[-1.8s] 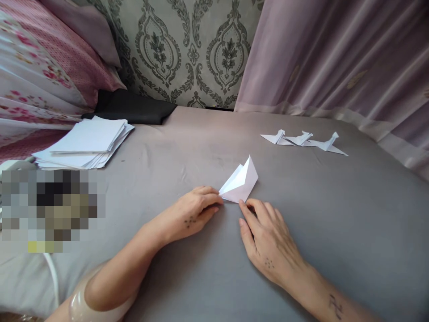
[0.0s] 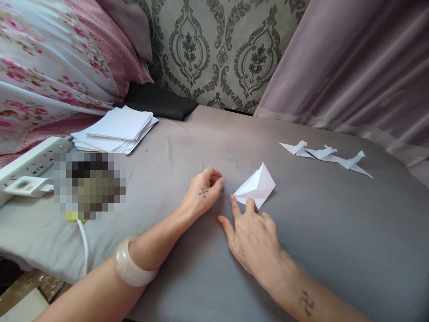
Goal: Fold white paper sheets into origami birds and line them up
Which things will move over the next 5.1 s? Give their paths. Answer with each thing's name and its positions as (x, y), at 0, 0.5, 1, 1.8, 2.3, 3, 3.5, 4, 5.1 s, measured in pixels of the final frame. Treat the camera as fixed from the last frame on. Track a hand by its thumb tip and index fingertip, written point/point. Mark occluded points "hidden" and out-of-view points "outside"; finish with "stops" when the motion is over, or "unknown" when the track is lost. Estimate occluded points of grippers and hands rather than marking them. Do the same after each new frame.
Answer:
partly folded white origami paper: (256, 188) (257, 191) (265, 195) (260, 187) (249, 185) stops
left hand: (222, 180)/(222, 179) (227, 188)/(238, 188) (240, 185)/(254, 186) (257, 206)/(255, 206) (257, 211)/(251, 216) (257, 204)/(255, 213) (259, 204)/(257, 213) (258, 205)/(257, 212) (263, 206)/(256, 211)
right hand: (223, 216)/(234, 197) (257, 226)/(257, 219) (275, 219)/(295, 199) (294, 195)/(300, 178) (286, 230)/(268, 223) (289, 231)/(271, 223) (282, 222)/(276, 221) (275, 217)/(271, 222) (289, 224)/(278, 226)

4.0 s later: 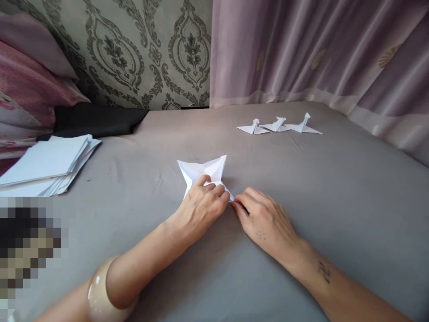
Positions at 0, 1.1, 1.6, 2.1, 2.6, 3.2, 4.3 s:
left hand: (218, 197)/(221, 204) (225, 196)/(221, 203) (222, 196)/(222, 203) (227, 196)/(220, 203) (218, 194)/(220, 205) (202, 199)/(201, 209) (202, 183)/(198, 186)
right hand: (238, 203)/(237, 208) (252, 205)/(243, 210) (255, 217)/(238, 214) (256, 219)/(244, 220) (248, 209)/(232, 201) (230, 220)/(227, 214) (225, 220)/(222, 203)

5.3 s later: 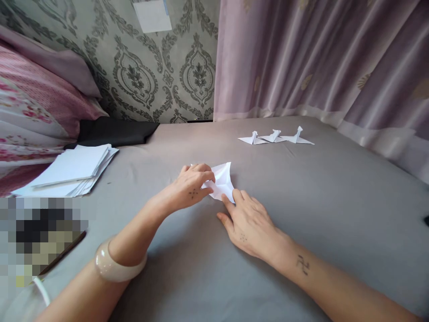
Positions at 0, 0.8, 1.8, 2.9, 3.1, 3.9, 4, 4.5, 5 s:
partly folded white origami paper: (219, 182) (207, 179) (200, 177) stops
left hand: (210, 188)/(212, 186) (182, 206)/(185, 203) (181, 204)/(186, 207) (181, 202)/(185, 205) (176, 206)/(186, 204) (181, 224)/(192, 208) (181, 225)/(192, 205) (180, 227)/(192, 205) (189, 216)/(190, 216)
right hand: (223, 213)/(224, 199) (210, 201)/(208, 206) (200, 195)/(202, 199) (201, 196)/(201, 197) stops

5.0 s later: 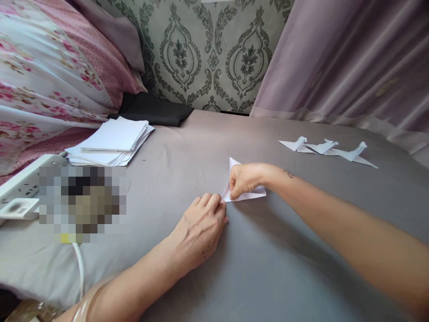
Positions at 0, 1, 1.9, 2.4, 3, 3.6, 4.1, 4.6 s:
partly folded white origami paper: (240, 182) (242, 184) (236, 182) (236, 182) (236, 182) (237, 184) (250, 184) (261, 192)
left hand: (225, 220)/(222, 217) (242, 217)/(239, 201) (233, 223)/(236, 210) (221, 204)/(225, 206) (217, 201)/(220, 202) (212, 193)/(215, 195) (216, 205)/(220, 193) (239, 203)/(229, 182)
right hand: (238, 198)/(237, 198) (274, 171)/(269, 171) (250, 222)/(240, 199) (246, 223)/(237, 200) (238, 224)/(229, 201) (240, 225)/(238, 203) (275, 208)/(269, 205) (272, 214)/(258, 209)

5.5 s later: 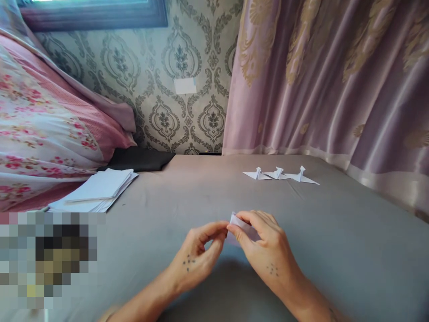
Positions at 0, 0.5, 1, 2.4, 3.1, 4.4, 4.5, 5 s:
partly folded white origami paper: (240, 228) (226, 218) (230, 207) (227, 209) (229, 216) (224, 217) (224, 218) (225, 221)
left hand: (229, 236)/(238, 228) (217, 217)/(219, 219) (213, 220)/(213, 216) (215, 237)/(217, 229) (213, 237)/(220, 232) (213, 234)/(221, 233) (212, 233)/(220, 233) (214, 236)/(220, 229)
right hand: (234, 226)/(236, 223) (238, 223)/(236, 215) (238, 222)/(237, 210) (240, 228)/(245, 216) (235, 230)/(228, 224) (239, 239)/(232, 221) (238, 239)/(247, 208) (237, 243)/(228, 224)

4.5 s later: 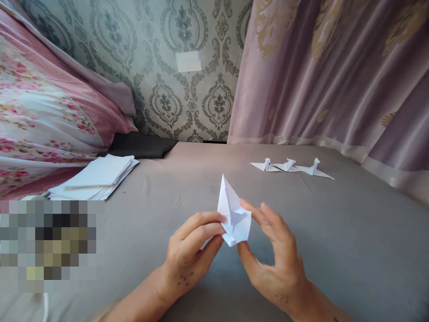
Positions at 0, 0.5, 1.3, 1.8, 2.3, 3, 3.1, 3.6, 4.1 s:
partly folded white origami paper: (233, 216) (234, 221) (234, 224) (230, 216) (232, 221) (226, 215) (224, 213) (223, 213) (227, 222)
left hand: (219, 233)/(229, 235) (220, 237)/(229, 231) (226, 230)/(229, 227) (222, 215)/(225, 217) (230, 226)/(229, 225) (229, 223)/(227, 221) (226, 221)/(225, 220) (222, 224)/(216, 197) (232, 230)/(236, 228)
right hand: (247, 240)/(263, 209) (247, 245)/(239, 226) (233, 255)/(229, 224) (248, 220)/(239, 219) (242, 223)/(240, 226) (238, 225)/(232, 228) (230, 227)/(229, 225) (231, 226)/(232, 227) (235, 233)/(232, 228)

